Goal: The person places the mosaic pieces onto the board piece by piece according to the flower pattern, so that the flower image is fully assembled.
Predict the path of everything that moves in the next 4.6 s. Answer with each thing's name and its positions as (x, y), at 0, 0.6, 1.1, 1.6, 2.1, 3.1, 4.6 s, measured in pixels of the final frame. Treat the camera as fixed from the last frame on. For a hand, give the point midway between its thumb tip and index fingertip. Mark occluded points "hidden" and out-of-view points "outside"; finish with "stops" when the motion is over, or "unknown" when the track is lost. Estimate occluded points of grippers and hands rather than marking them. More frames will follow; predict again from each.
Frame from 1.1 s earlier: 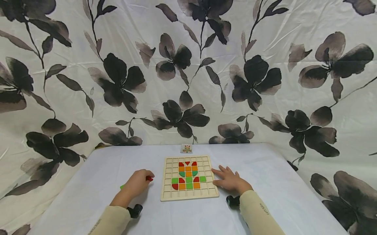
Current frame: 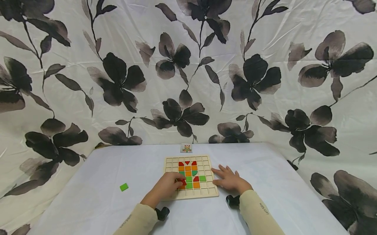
red quarter-circle mosaic piece: (183, 182) (192, 183) (199, 186) (205, 184) (205, 185) hidden (203, 184)
left hand: (180, 181) (187, 182) (195, 185) (200, 184) (200, 185) (199, 184) (126, 181)

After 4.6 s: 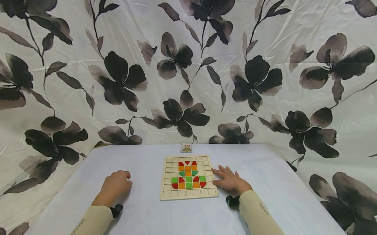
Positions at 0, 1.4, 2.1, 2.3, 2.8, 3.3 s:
green square mosaic piece: hidden (136, 182) (166, 180) (173, 181) (183, 186) (188, 190)
left hand: (126, 180) (134, 183) (164, 181) (170, 183) (180, 187) (184, 191)

